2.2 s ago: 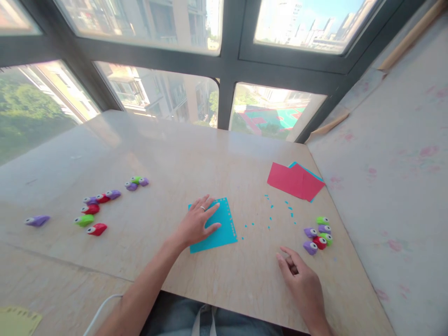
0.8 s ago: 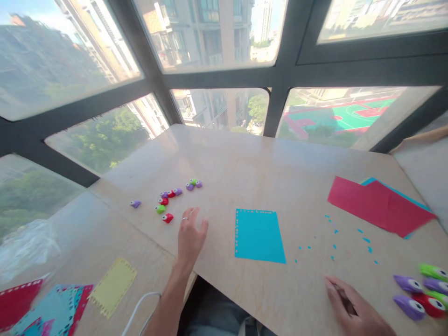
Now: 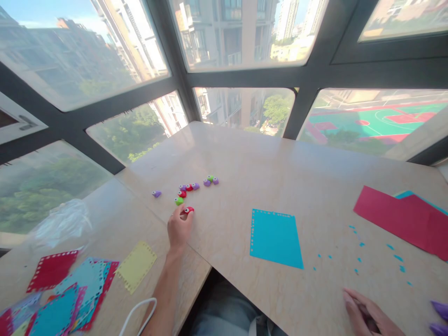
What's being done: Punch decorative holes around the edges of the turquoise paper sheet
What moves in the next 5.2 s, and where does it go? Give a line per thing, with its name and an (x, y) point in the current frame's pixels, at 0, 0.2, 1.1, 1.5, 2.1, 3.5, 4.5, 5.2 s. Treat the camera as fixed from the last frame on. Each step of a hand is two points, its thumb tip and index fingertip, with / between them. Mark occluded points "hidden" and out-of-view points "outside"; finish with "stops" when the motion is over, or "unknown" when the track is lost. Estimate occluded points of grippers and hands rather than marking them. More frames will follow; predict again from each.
red craft punch: (188, 212) (192, 210) (287, 236) (305, 251) (305, 254) (309, 225) (303, 224) (307, 224)
left hand: (191, 211)/(186, 204) (195, 211)/(190, 203) (286, 241)/(291, 222) (301, 258)/(308, 231) (301, 259)/(305, 232) (281, 216)/(283, 215) (288, 224)/(287, 216) (293, 225)/(285, 220)

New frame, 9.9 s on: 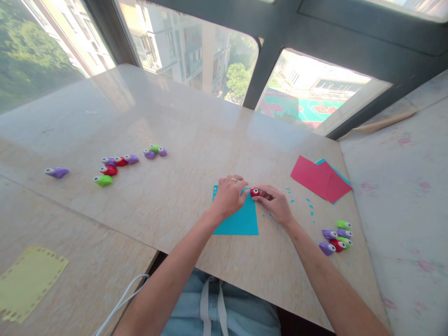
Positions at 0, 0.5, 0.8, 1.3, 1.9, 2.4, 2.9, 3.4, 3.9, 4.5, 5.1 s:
left hand: (249, 191)/(249, 187) (249, 205)/(236, 184) (252, 208)/(237, 186) unknown
right hand: (254, 196)/(253, 190) (254, 196)/(253, 190) (254, 196)/(254, 190) (253, 195)/(254, 190) (262, 185)/(263, 189) (253, 190)/(257, 190) (254, 190)/(258, 191) (252, 190)/(261, 188) (249, 194)/(257, 192) (253, 190)/(261, 189) (257, 198)/(254, 190)

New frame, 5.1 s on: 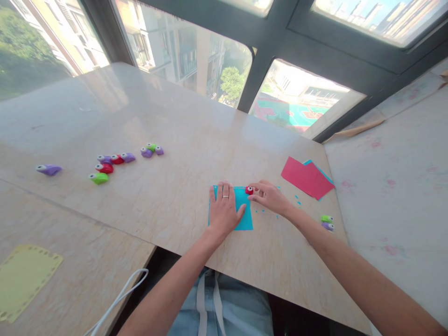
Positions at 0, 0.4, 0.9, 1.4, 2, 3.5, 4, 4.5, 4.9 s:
red craft punch: (250, 190) (250, 189) (249, 190) (248, 189) (250, 191) (250, 190) (251, 189) (266, 194) (290, 209)
right hand: (251, 195)/(247, 188) (251, 191)/(248, 187) (249, 192)/(246, 190) (249, 192)/(246, 189) (249, 187)/(250, 191) (247, 189)/(255, 191) (253, 193)/(249, 190) (267, 198)/(263, 194) (290, 213)/(287, 210)

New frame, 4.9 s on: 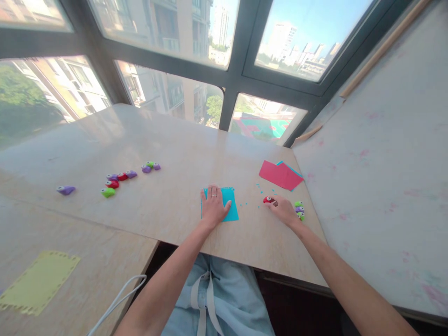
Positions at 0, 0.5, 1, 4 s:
red craft punch: (268, 201) (275, 204) hidden (278, 209)
green craft punch: (109, 192) (109, 192) (109, 192) (137, 195)
left hand: (229, 200)/(219, 187) (229, 200)/(219, 187) (228, 201)/(219, 188) (142, 195)/(129, 190)
right hand: (268, 203)/(266, 202) (276, 205)/(277, 207) (271, 209)/(270, 207) unknown

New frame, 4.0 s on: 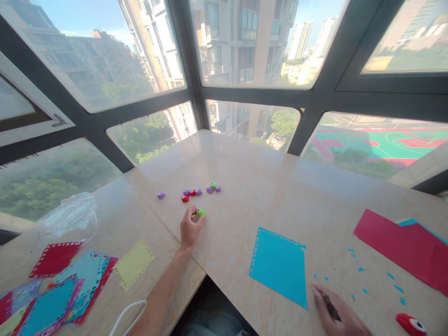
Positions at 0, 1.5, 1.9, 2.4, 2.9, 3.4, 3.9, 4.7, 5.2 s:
green craft punch: (200, 213) (311, 283) (328, 278) (325, 263) (319, 259) (316, 256) stops
left hand: (203, 215)/(196, 205) (310, 291)/(307, 261) (300, 276)/(295, 254) (300, 268)/(294, 248) (293, 249)/(288, 236) (293, 246)/(289, 242) (292, 240)/(290, 241) (295, 246)/(296, 241) (297, 244)/(296, 242)

